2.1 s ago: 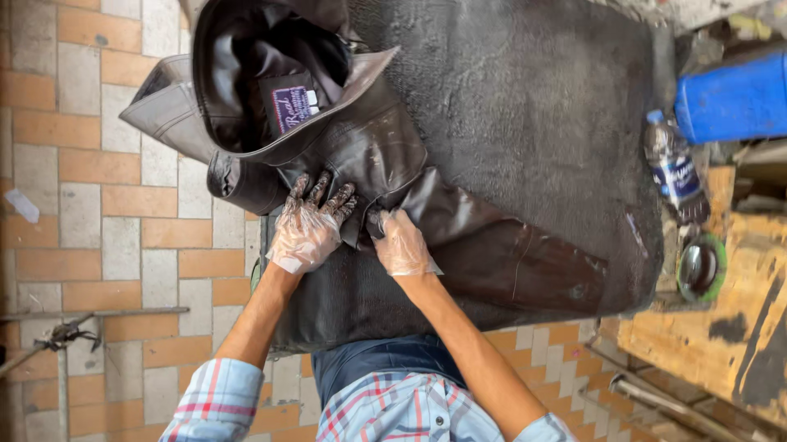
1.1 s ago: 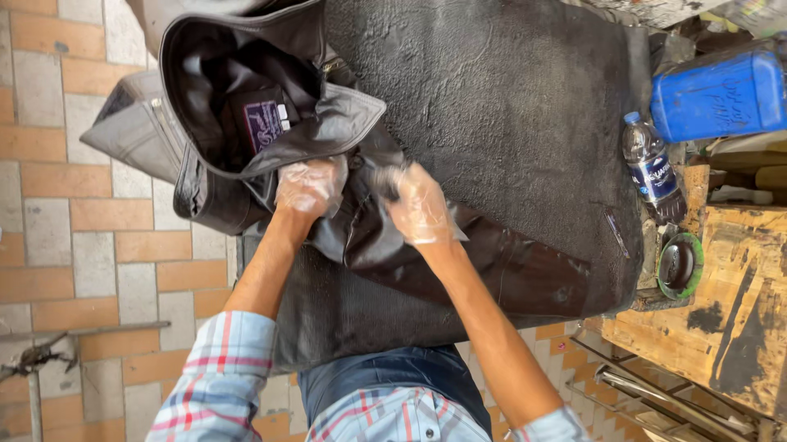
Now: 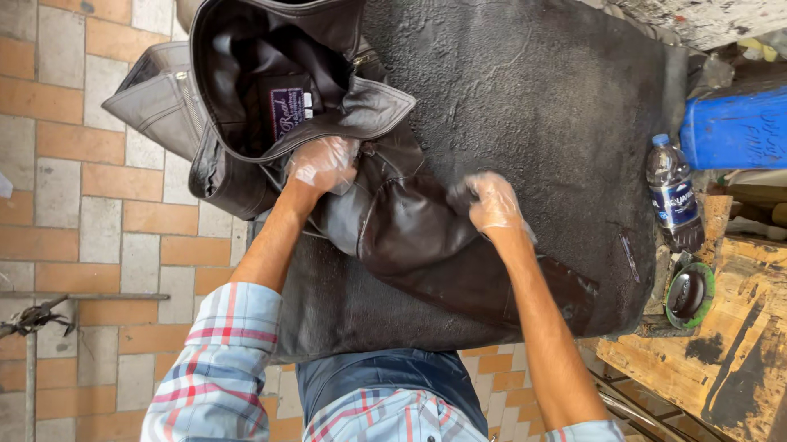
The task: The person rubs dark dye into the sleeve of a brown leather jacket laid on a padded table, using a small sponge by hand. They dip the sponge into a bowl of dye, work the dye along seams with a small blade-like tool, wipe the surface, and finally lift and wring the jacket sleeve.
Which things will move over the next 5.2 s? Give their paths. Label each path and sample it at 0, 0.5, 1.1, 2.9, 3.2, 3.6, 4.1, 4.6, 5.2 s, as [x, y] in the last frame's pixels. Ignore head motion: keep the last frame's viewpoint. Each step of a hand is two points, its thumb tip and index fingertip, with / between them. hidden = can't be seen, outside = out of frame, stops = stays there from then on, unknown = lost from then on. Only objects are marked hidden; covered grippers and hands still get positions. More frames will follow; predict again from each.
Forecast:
brown leather jacket: [344, 172] [347, 173] [337, 160] hidden hidden hidden [328, 174] [346, 171] [357, 173]
small dye-soaked sponge: [461, 196] [477, 203] [516, 251] [703, 323] [696, 309] [694, 300] [614, 292] [516, 264] [516, 253]
left hand: [360, 165]/[354, 141] [353, 161]/[347, 139] [319, 142]/[312, 129] unknown
right hand: [465, 203]/[444, 190] [483, 216]/[478, 197] [516, 264]/[520, 246] [694, 316]/[705, 318] [692, 309]/[708, 303] [695, 300]/[707, 297] [610, 281]/[616, 272] [518, 258]/[513, 252] [517, 253]/[516, 246]

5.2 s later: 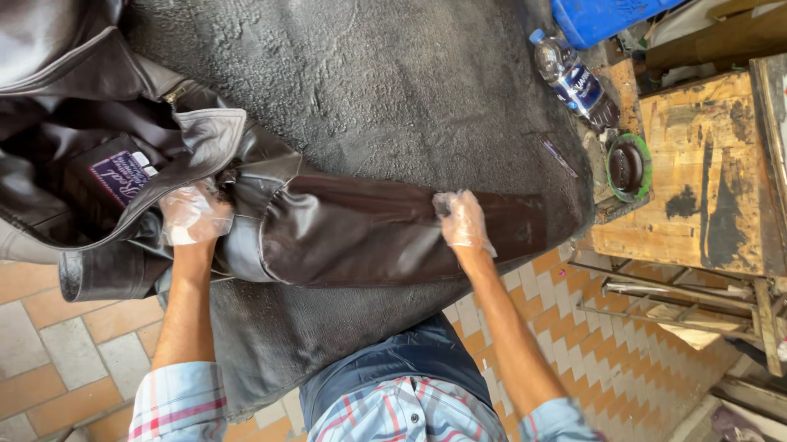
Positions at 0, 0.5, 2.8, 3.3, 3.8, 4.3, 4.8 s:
brown leather jacket: [246, 203] [243, 199] [338, 240] [222, 203] [240, 204] [249, 205] [255, 207]
small dye-soaked sponge: [443, 205] [442, 223] [630, 186] [389, 238] [338, 250] [368, 263] [399, 239]
left hand: [226, 189]/[208, 167] [231, 189]/[213, 167] [232, 170]/[224, 175] [189, 186]/[167, 176] [232, 182]/[205, 157] [243, 178]/[223, 164] [238, 188]/[218, 179]
right hand: [444, 205]/[440, 199] [438, 221]/[431, 212] [628, 183]/[647, 185] [388, 246]/[388, 235] [342, 260]/[340, 244] [370, 272]/[366, 262] [402, 246]/[400, 234]

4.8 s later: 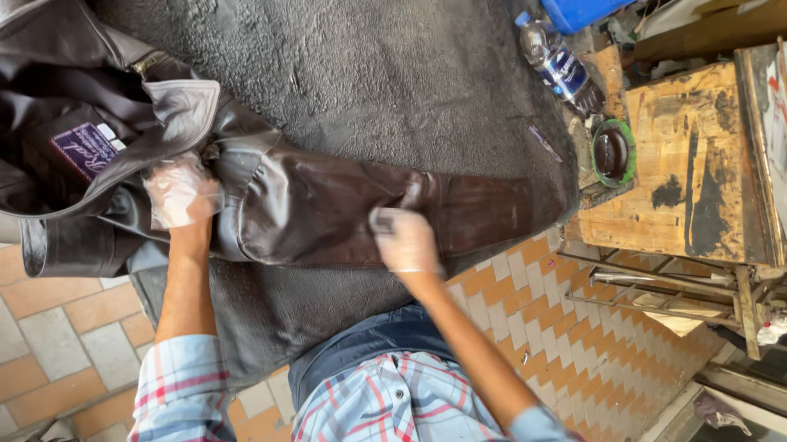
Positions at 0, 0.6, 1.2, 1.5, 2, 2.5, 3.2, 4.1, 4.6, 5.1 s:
brown leather jacket: [234, 190] [227, 184] [236, 192] [231, 183] [230, 188] [230, 188] [228, 171] [258, 213] [293, 214] [335, 215]
small dye-soaked sponge: [382, 223] [296, 208] [299, 181] [313, 158] [280, 186] [293, 209] [361, 234] [418, 234] [447, 242] [431, 234]
left hand: [215, 170]/[194, 160] [217, 167]/[198, 146] [222, 167]/[201, 142] [218, 159]/[199, 132] [214, 144]/[198, 116] [207, 138]/[197, 114] [205, 128]/[191, 105] [128, 150]/[118, 131] unknown
right hand: [385, 231]/[384, 219] [302, 211]/[303, 192] [309, 191]/[294, 173] [308, 173]/[301, 161] [286, 200]/[279, 186] [291, 231]/[291, 219] [368, 236]/[358, 219] [416, 238]/[421, 222] [441, 241]/[446, 225] [428, 232]/[429, 215]

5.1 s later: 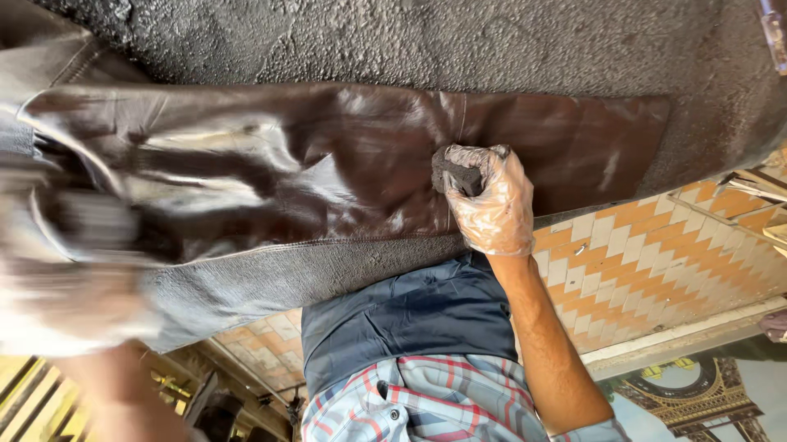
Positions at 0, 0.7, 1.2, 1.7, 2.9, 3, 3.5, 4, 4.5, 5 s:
brown leather jacket: [271, 166] [280, 166] [328, 177] [269, 166] [295, 174] [293, 169] [295, 167] [308, 170] stops
small dye-soaked sponge: [457, 174] [457, 180] [523, 74] [710, 51] stops
small purple blade tool: [773, 33] [773, 33] [773, 33] hidden [572, 201] [461, 219] [412, 216] [409, 222] [408, 218] [411, 216]
left hand: [192, 241]/[148, 198] [379, 202]/[370, 186] [371, 208]/[373, 182] [364, 234]/[367, 190] [387, 222]/[369, 161] stops
right hand: [448, 178]/[455, 153] [449, 185]/[460, 158] [499, 123]/[525, 70] unknown

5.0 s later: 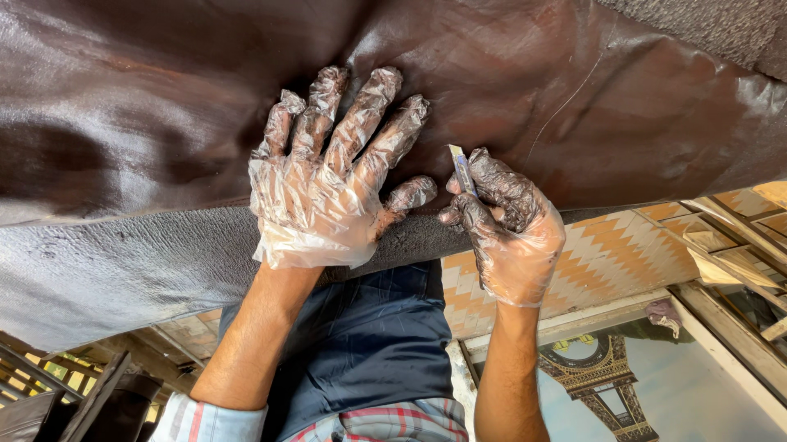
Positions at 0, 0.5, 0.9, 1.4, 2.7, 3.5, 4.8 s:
brown leather jacket: [331, 99] [334, 102] [354, 105] [356, 111] [106, 3] outside outside
small dye-soaked sponge: [777, 56] [777, 56] [777, 56] [777, 56] hidden [716, 38] [701, 91]
small purple blade tool: [466, 184] [464, 180] [460, 178] [444, 202] outside outside outside
right hand: [464, 198]/[479, 166] [460, 197]/[475, 163] [456, 199]/[472, 165] [449, 230]/[461, 192] outside [671, 84]/[785, 9] [646, 137]/[657, 114]

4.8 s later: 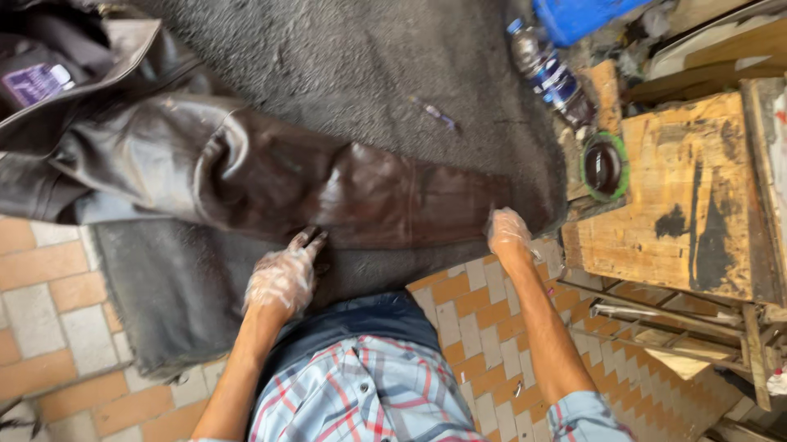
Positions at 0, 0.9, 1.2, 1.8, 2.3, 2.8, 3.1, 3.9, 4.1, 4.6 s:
brown leather jacket: [234, 160] [291, 180] [308, 186] [316, 187] [252, 169] [226, 178] [196, 145] [164, 130] [165, 119] [178, 144]
small dye-soaked sponge: [499, 206] [490, 188] [500, 182] [497, 229] [442, 220] [189, 151] [240, 102] [272, 157] [309, 187] [399, 202]
left hand: [310, 272]/[321, 235] [318, 263]/[305, 238] [388, 236]/[383, 226] [444, 243]/[449, 228] [327, 265]/[305, 232] [148, 210]/[148, 166] [167, 194]/[174, 164] [219, 111]/[222, 115] [221, 113]/[224, 116] [141, 203]/[148, 189]
right hand: [485, 228]/[483, 217] [502, 187]/[497, 175] [509, 191]/[510, 177] [496, 243]/[495, 232] [443, 235]/[439, 209] [205, 165]/[193, 140] [269, 108]/[238, 98] [290, 167]/[268, 143] [312, 205]/[295, 186] [397, 199]/[382, 191]

